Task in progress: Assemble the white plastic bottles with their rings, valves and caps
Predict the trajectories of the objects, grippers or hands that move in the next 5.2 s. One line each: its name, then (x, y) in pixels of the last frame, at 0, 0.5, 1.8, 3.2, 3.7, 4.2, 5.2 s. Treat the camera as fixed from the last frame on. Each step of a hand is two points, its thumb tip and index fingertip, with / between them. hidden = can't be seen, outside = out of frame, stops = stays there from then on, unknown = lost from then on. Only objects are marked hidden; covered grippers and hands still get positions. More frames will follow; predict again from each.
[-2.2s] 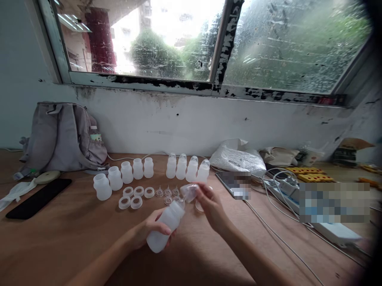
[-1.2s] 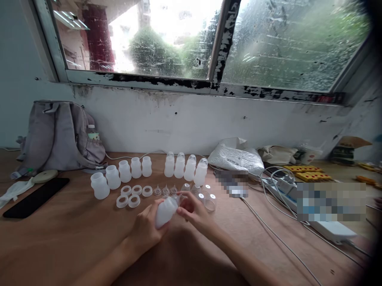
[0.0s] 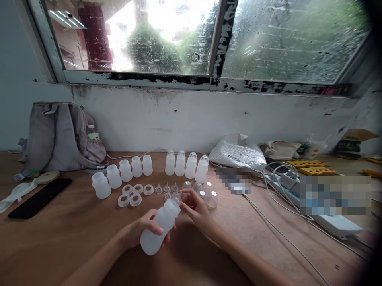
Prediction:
white plastic bottle: (158, 230) (163, 231) (160, 176) (157, 165) stops
white screw ring: (173, 206) (177, 210) (175, 220) (171, 218) (165, 222) (163, 219) (146, 201)
clear silicone nipple valve: (177, 199) (181, 204) (177, 215) (173, 216) (169, 222) (166, 219) (159, 209)
left hand: (163, 232)/(175, 227) (170, 213)/(178, 220) (163, 182)/(158, 172) (167, 221)/(170, 210) (168, 227)/(168, 214) (162, 224)/(169, 211) (148, 204)/(146, 196)
right hand: (180, 203)/(179, 194) (184, 197)/(185, 202) (178, 211)/(174, 208) (176, 215)/(172, 218) (174, 217)/(166, 217) (174, 221)/(166, 216) (164, 210)/(160, 209)

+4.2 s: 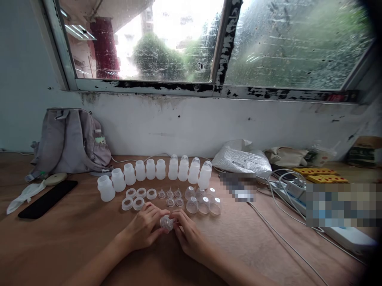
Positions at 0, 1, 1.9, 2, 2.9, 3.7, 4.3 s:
white plastic bottle: (173, 171) (173, 171) (173, 171) (173, 171) (173, 172) (165, 208) (127, 218)
clear dome cap: (174, 160) (174, 160) (174, 160) (174, 160) hidden (181, 208) (215, 226)
white screw ring: (166, 224) (150, 205) (150, 201) stops
clear silicone nipple valve: (169, 224) (163, 213) (160, 201) stops
left hand: (165, 229)/(172, 216) (151, 208)/(149, 201) (150, 202)/(153, 191) (150, 201)/(152, 190) (148, 198)/(148, 186) (171, 221)/(168, 200) (133, 221)/(134, 210)
right hand: (177, 226)/(169, 222) (167, 215)/(163, 214) (164, 201)/(160, 199) (163, 201)/(160, 199) (174, 161)/(173, 155) (181, 209)/(183, 203) (210, 224)/(208, 215)

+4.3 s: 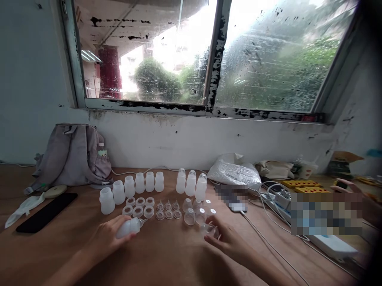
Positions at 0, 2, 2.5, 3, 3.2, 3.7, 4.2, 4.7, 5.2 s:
white plastic bottle: (127, 230) hidden (160, 231) (150, 240) (149, 238) (154, 235) (154, 236) (152, 237) (158, 223)
white screw ring: (137, 226) (168, 231) (166, 220) (163, 217) (162, 214) (165, 217) (165, 218) (167, 212) (174, 222)
clear silicone nipple valve: (143, 222) (172, 226) (169, 217) (167, 212) (166, 209) (168, 211) (169, 210) (170, 206) (176, 218)
right hand: (206, 234)/(205, 225) (160, 234)/(159, 222) (158, 221)/(167, 217) (162, 224)/(158, 211) (167, 222)/(161, 202) (171, 208)/(171, 210) (171, 207)/(172, 206) (175, 204)/(172, 205) (183, 213)/(178, 216)

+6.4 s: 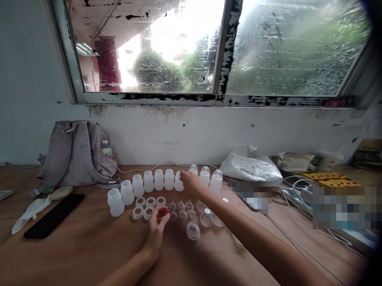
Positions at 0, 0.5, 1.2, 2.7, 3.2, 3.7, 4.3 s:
white screw ring: (193, 231) (193, 231) (191, 238) (166, 237) (135, 229) stops
clear silicone nipple valve: (193, 229) (193, 229) (190, 233) (185, 226) (175, 227) stops
left hand: (168, 212)/(167, 209) (169, 213)/(171, 213) (182, 226)/(183, 224) (169, 239)/(171, 234) (139, 230)/(141, 225) (165, 218)/(171, 215) (168, 224)/(176, 220)
right hand: (182, 178)/(182, 179) (183, 176)/(182, 171) (186, 230)/(188, 230) (189, 235)/(185, 223) (178, 230)/(173, 223) (187, 206)/(184, 202) (193, 173)/(192, 170)

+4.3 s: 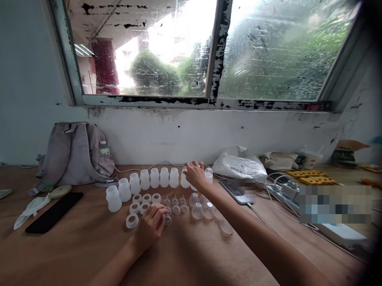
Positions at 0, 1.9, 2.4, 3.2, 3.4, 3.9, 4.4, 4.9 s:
white plastic bottle: (185, 180) (144, 243) (171, 226) (183, 241) (177, 245) (165, 253) (169, 253) (175, 242)
clear dome cap: (186, 168) (221, 227) (213, 223) stops
white screw ring: hidden (154, 235) (177, 216) (190, 223) (187, 231) (179, 223) (181, 224) (191, 209)
clear silicone nipple valve: hidden (161, 231) (180, 211) (193, 219) (191, 227) (182, 216) (186, 217) (192, 203)
left hand: (162, 216)/(169, 212) (147, 246)/(149, 237) (179, 235)/(172, 219) (194, 252)/(194, 235) unknown
right hand: (186, 171)/(186, 168) (227, 234)/(221, 221) (213, 226)/(206, 216) (181, 219)/(190, 225) (181, 233)/(184, 232) (186, 221)/(182, 206) (187, 209)/(186, 214) (194, 198)/(191, 198)

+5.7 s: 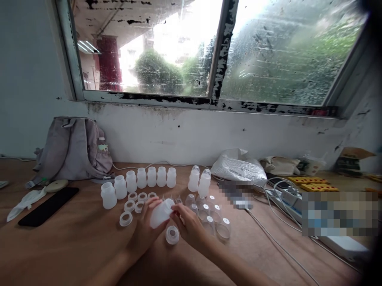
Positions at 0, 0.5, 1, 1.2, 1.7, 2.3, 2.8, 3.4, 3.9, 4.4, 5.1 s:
white plastic bottle: (161, 214) (182, 181) stops
white plastic bottle: (193, 182) (193, 182) (193, 182) (193, 182) (193, 182) (193, 182) (193, 182) (193, 182) (193, 183) (176, 214) (139, 232)
clear dome cap: (195, 170) (195, 170) (195, 170) (195, 170) (195, 170) (195, 170) (195, 170) (195, 170) (197, 173) (193, 208) (204, 213)
white screw ring: (173, 234) (173, 234) (171, 235) (167, 229) (167, 230) (139, 216) (139, 218) (137, 219) hidden hidden hidden
clear silicone nipple valve: (173, 232) (173, 232) (172, 233) (168, 228) (169, 229) (175, 218) (173, 218) stops
left hand: (166, 218)/(161, 201) (165, 225)/(170, 221) (173, 245)/(171, 228) (172, 237)/(169, 222) (169, 233)/(169, 226) (139, 221)/(138, 210) (138, 223)/(138, 211) (142, 217)/(144, 206) (156, 218)/(160, 205) (180, 225)/(173, 200) (151, 238)/(147, 226)
right hand: (175, 213)/(170, 210) (187, 178)/(184, 177) (181, 175)/(181, 172) (172, 206)/(175, 206) (171, 230)/(170, 232) (176, 219)/(173, 216) (177, 219)/(173, 211) (188, 186)/(187, 178) (192, 174)/(193, 170) (192, 205)/(189, 200) (209, 214)/(205, 207)

